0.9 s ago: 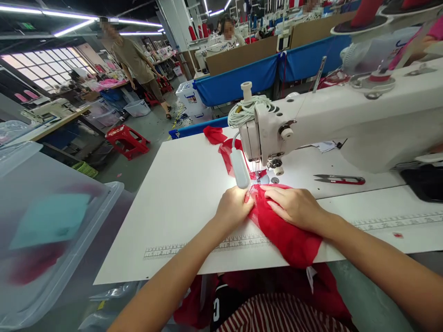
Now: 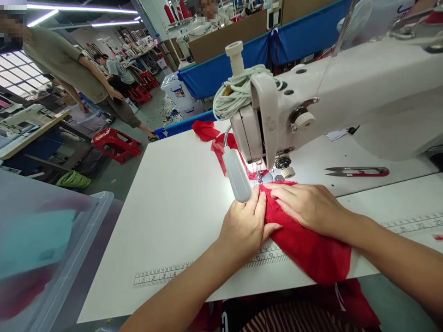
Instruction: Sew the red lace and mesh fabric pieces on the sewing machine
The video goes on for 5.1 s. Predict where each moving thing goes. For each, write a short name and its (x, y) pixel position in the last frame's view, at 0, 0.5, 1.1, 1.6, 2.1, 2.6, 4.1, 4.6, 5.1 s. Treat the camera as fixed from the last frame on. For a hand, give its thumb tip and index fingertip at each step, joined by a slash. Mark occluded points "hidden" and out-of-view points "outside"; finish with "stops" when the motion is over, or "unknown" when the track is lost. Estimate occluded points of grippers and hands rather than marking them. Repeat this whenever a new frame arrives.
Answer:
red lace and mesh garment with white gusset: (301, 236) (303, 236) (304, 235) (302, 235) (304, 235) (298, 229) (298, 222) (289, 223) (288, 222)
left hand: (280, 225)/(264, 194) (283, 220)/(265, 190) (281, 220)/(262, 191) (279, 218)/(261, 189) (282, 231)/(267, 220) (284, 232)/(270, 200) (282, 230)/(268, 209) (278, 222)/(261, 222) (286, 240)/(268, 199)
right hand: (284, 198)/(268, 193) (281, 195)/(268, 192) (282, 192)/(269, 186) (282, 191)/(269, 185) (273, 210)/(267, 187) (297, 201)/(279, 199) (284, 187)/(280, 189) (291, 205)/(289, 216) (297, 203)/(288, 212)

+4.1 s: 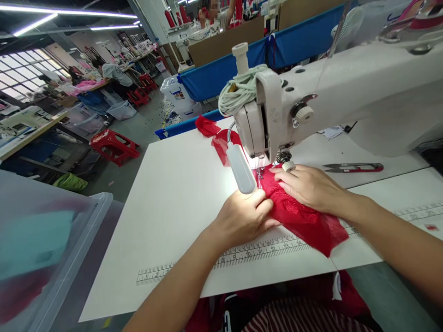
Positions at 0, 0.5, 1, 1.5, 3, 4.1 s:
red lace and mesh garment with white gusset: (299, 215) (290, 216) (289, 215) (289, 213) (288, 205) (274, 203)
left hand: (283, 221)/(269, 204) (280, 214)/(263, 216) (287, 231)/(269, 194) (287, 231)/(269, 195) (229, 158)/(228, 154) (269, 223)/(262, 231)
right hand: (285, 183)/(280, 185) (292, 198)/(290, 209) (298, 197)/(289, 206) (299, 195)/(289, 202) (292, 184)/(280, 191) (286, 206)/(276, 201)

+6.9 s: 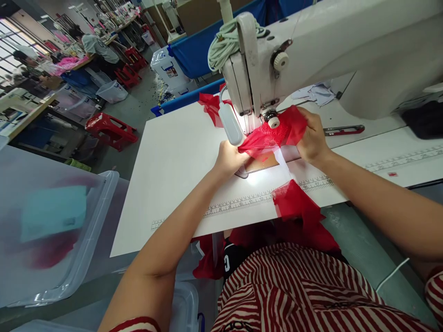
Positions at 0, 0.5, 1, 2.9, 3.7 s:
red lace and mesh garment with white gusset: (276, 135) (276, 134) (272, 149) (267, 162) (267, 163)
right hand: (283, 118)/(289, 127) (283, 116)/(289, 127) (278, 139)/(276, 138) (274, 147)/(270, 157) (274, 147)/(264, 152)

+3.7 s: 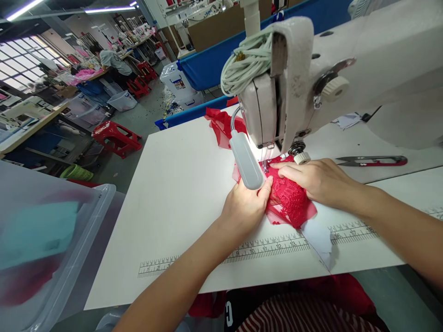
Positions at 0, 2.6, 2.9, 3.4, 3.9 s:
red lace and mesh garment with white gusset: (287, 196) (292, 166) (293, 167) stops
left hand: (252, 193)/(267, 179) (270, 184)/(263, 185) (270, 178)/(267, 185) (277, 180)/(269, 183) (260, 180)/(266, 188)
right hand: (295, 178)/(282, 181) (307, 162)/(301, 160) (307, 163)/(297, 161) (304, 165)/(296, 163) (306, 166)/(305, 171)

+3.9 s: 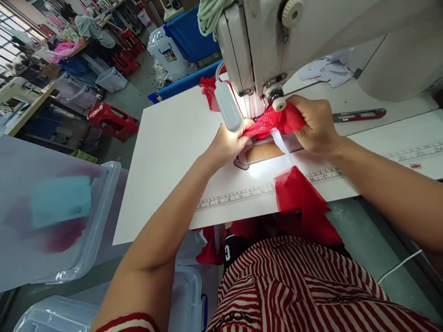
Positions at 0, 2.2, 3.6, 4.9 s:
red lace and mesh garment with white gusset: (276, 122) (266, 148) (265, 144) (257, 130)
left hand: (246, 138)/(251, 144) (270, 169)/(259, 142) (271, 171)/(259, 143) (246, 141)/(258, 134)

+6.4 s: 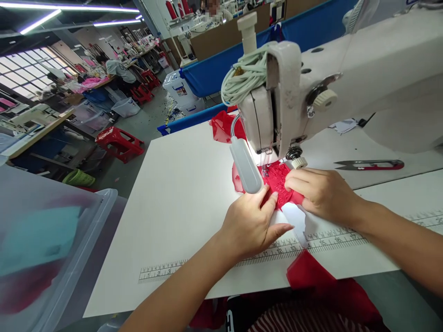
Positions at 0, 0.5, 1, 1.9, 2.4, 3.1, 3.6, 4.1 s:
red lace and mesh garment with white gusset: (277, 183) (277, 181) (275, 180) (272, 177) (272, 174) (273, 171) stops
left hand: (295, 229)/(277, 197) (297, 232)/(275, 193) (289, 214)/(271, 185) (297, 230)/(272, 188) (295, 224)/(269, 181) (292, 223)/(268, 185) (288, 219)/(266, 183) (293, 219)/(272, 187)
right hand: (309, 190)/(296, 196) (308, 187)/(300, 195) (301, 181)/(295, 189) (299, 179)/(296, 190) (298, 175)/(288, 182) (297, 186)/(288, 194) (297, 184)/(291, 195) (295, 183)/(282, 189)

